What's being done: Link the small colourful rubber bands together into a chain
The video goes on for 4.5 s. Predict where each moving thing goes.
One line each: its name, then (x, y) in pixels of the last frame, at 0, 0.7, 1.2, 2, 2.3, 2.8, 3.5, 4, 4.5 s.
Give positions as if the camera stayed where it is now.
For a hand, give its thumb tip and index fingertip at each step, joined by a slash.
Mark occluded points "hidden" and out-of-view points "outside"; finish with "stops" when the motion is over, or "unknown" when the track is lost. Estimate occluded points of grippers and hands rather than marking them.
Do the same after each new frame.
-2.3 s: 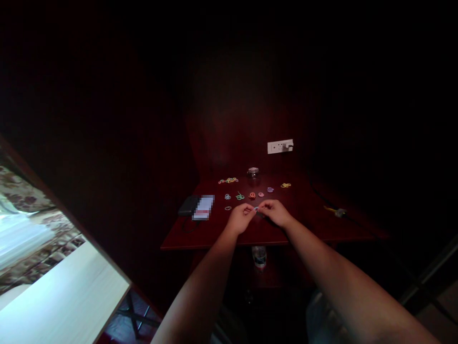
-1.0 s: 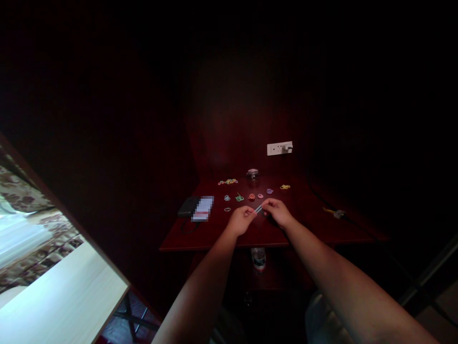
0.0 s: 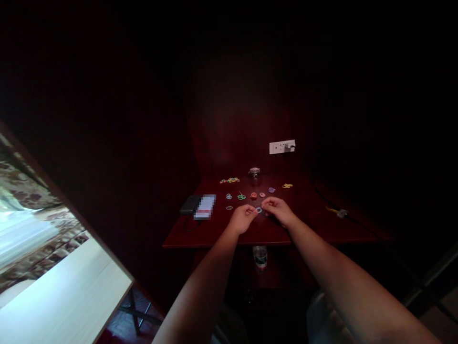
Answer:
left hand: (258, 212)/(256, 214) (257, 212)/(257, 214) (256, 210)/(256, 215) (256, 212)/(256, 210) (256, 213)/(256, 210) (227, 196)/(230, 196) (201, 196)/(202, 201) (195, 211)/(198, 198) (196, 212)/(199, 198)
right hand: (263, 206)/(264, 206) (266, 201)/(267, 203) (258, 213)/(254, 206) (257, 211)/(258, 215) (256, 210)/(258, 215) (255, 205)/(258, 212) stops

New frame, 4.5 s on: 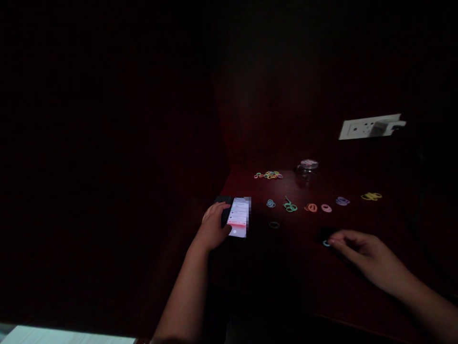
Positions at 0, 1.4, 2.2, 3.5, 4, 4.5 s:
light blue rubber band: (326, 243) (331, 244) (331, 247) stops
left hand: (226, 226)/(231, 206) (331, 249)/(329, 247) (326, 248)/(324, 243) (328, 253)/(326, 253) (331, 254)/(327, 254) (328, 252)/(324, 251)
right hand: (330, 243)/(329, 248) (334, 244)/(331, 250) (338, 254)/(331, 249) (343, 246)/(343, 250) (347, 241)/(348, 246) (341, 255)/(336, 250)

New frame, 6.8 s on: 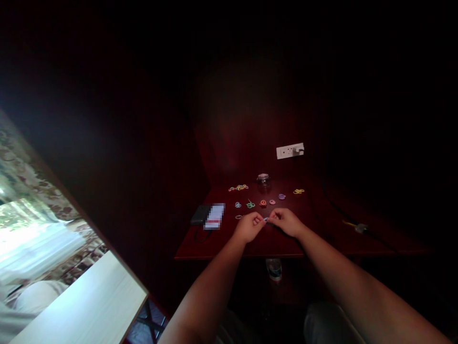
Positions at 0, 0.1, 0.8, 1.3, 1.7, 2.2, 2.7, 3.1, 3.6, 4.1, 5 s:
light blue rubber band: (266, 220) (266, 220) (266, 220) (266, 221) (267, 219) (250, 207) (238, 199) hidden hidden hidden hidden
left hand: (265, 222)/(263, 223) (264, 222)/(263, 223) (265, 223)/(264, 222) (268, 225)/(266, 224) (266, 222)/(265, 221) (262, 212)/(263, 212) (237, 199)/(236, 200) (236, 201)/(236, 202) (235, 188)/(233, 189) (243, 189)/(243, 188) (248, 184)/(247, 183)
right hand: (266, 219)/(271, 222) (266, 219)/(271, 222) (266, 221)/(271, 224) (267, 222)/(270, 223) (267, 221)/(272, 225) (264, 210)/(269, 216) (265, 209)/(270, 213) (264, 208)/(270, 212) stops

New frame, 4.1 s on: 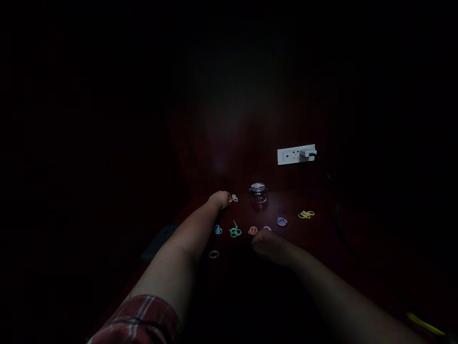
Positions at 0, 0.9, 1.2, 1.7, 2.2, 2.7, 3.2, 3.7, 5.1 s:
orange rubber band: hidden hidden (253, 254) (255, 274) stops
left hand: (230, 204)/(230, 202) (232, 203)/(232, 200) (253, 254)/(251, 250) (254, 275)/(251, 269) (256, 278)/(256, 272) (251, 274)/(254, 273) (252, 275)/(254, 271) (254, 277)/(254, 274) (255, 279)/(257, 281)

